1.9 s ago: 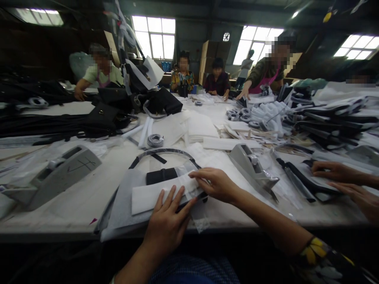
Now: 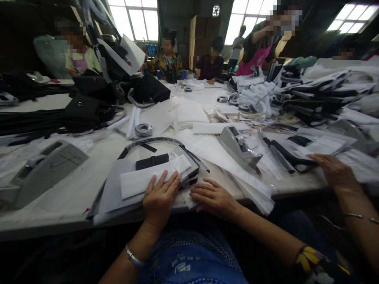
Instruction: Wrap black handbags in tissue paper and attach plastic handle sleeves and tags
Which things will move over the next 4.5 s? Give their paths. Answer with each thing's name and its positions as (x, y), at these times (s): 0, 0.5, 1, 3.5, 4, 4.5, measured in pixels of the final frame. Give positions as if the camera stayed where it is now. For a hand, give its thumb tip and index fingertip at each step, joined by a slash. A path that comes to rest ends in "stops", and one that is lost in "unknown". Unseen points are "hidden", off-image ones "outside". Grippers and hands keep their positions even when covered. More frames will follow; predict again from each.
translucent tissue strip: (184, 175) (185, 186) (182, 170) (176, 167) stops
piece of clear tape: hidden hidden hidden (257, 164) (254, 166) (255, 174)
right hand: (197, 212)/(191, 197) (195, 215)/(189, 216) (188, 184)/(185, 188) (265, 161)/(263, 167) (262, 164)/(258, 169) (266, 181)/(255, 178)

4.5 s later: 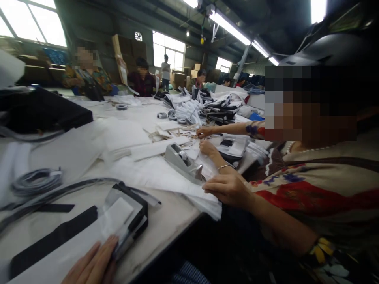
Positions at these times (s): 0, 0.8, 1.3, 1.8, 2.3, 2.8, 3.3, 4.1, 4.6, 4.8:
black handbag wrapped in white sheets: (77, 245) (77, 245) (77, 245) (77, 245) (77, 245) (77, 245) (61, 265) (29, 266) (25, 266) (23, 267)
translucent tissue strip: (121, 211) (121, 211) (121, 211) (121, 211) (121, 211) (121, 211) (121, 211) (89, 209) (85, 209) (84, 209)
piece of clear tape: (202, 185) (121, 231) (127, 223) (125, 220) (125, 220) hidden hidden hidden hidden hidden
right hand: (209, 191)/(202, 192) (119, 227)/(119, 227) (115, 231)/(101, 218) (98, 211)/(96, 201) (98, 210)/(91, 203) (115, 240)/(103, 241) outside (167, 186)/(166, 186) (162, 187)/(157, 181) (159, 183)/(156, 182)

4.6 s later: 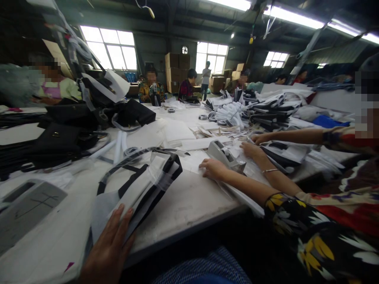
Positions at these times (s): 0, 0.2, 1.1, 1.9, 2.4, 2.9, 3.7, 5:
black handbag wrapped in white sheets: (137, 193) (137, 193) (135, 185) (171, 187) (172, 198) stops
translucent tissue strip: (160, 174) (160, 174) (152, 165) (194, 176) hidden hidden (199, 185) (199, 185)
translucent tissue strip: (198, 166) (199, 165) (174, 224) (173, 250) (173, 250) (152, 175) (141, 168) (161, 209)
left hand: (131, 233)/(128, 212) (130, 232)/(128, 212) (131, 221)/(121, 203) (156, 223)/(167, 209) (166, 229)/(172, 209) (160, 231)/(173, 213) (159, 231)/(173, 213) (159, 233)/(164, 218)
right hand: (204, 176)/(200, 170) (202, 172)/(199, 171) (155, 208)/(151, 190) (183, 262)/(166, 257) (166, 188)/(162, 188) (148, 174)/(155, 171) (135, 164)/(136, 147) (175, 236)/(163, 234)

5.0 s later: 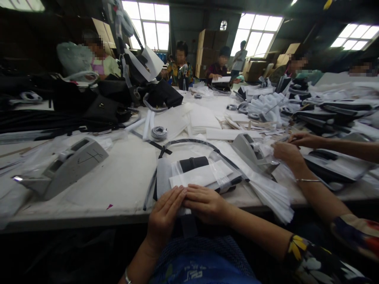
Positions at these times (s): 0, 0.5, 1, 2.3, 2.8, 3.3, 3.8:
translucent tissue strip: (181, 185) (182, 185) (187, 206) (190, 230) (184, 205) (182, 192) (182, 183)
left hand: (178, 205)/(185, 193) (177, 203)/(186, 194) (177, 203)/(187, 194) (179, 202)/(187, 193) (177, 204)/(184, 197) (176, 206)/(180, 201) (176, 207)/(183, 191)
right hand: (192, 211)/(182, 206) (173, 169)/(174, 168) (200, 216)/(191, 205) (200, 246)/(190, 244) (191, 209)/(182, 209) (178, 185)/(181, 185) (180, 175)/(180, 170)

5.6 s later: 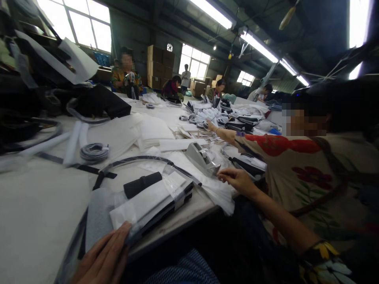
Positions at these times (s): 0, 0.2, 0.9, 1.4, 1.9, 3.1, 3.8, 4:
black handbag wrapped in white sheets: (142, 205) (142, 205) (142, 205) (142, 205) (142, 205) (142, 205) (138, 205) (108, 209)
translucent tissue strip: (175, 188) (175, 188) (175, 188) (175, 188) (175, 188) (175, 188) (174, 193) (149, 163)
translucent tissue strip: (129, 216) (129, 216) (129, 216) (129, 216) (129, 216) (129, 216) (123, 225) (102, 238)
piece of clear tape: (217, 174) (185, 187) (119, 220) (119, 219) (120, 219) (120, 203) hidden hidden
left hand: (122, 254)/(131, 233) (123, 250)/(129, 225) (119, 253)/(131, 229) (120, 254)/(130, 230) (119, 250)/(132, 228) (120, 247)/(131, 227) (109, 270)/(124, 250) unknown
right hand: (219, 176)/(217, 176) (193, 193)/(183, 185) (129, 220)/(105, 224) (128, 221)/(108, 222) (122, 218)/(105, 214) (117, 209)/(112, 188) (102, 214)/(110, 196) (83, 240)/(80, 221)

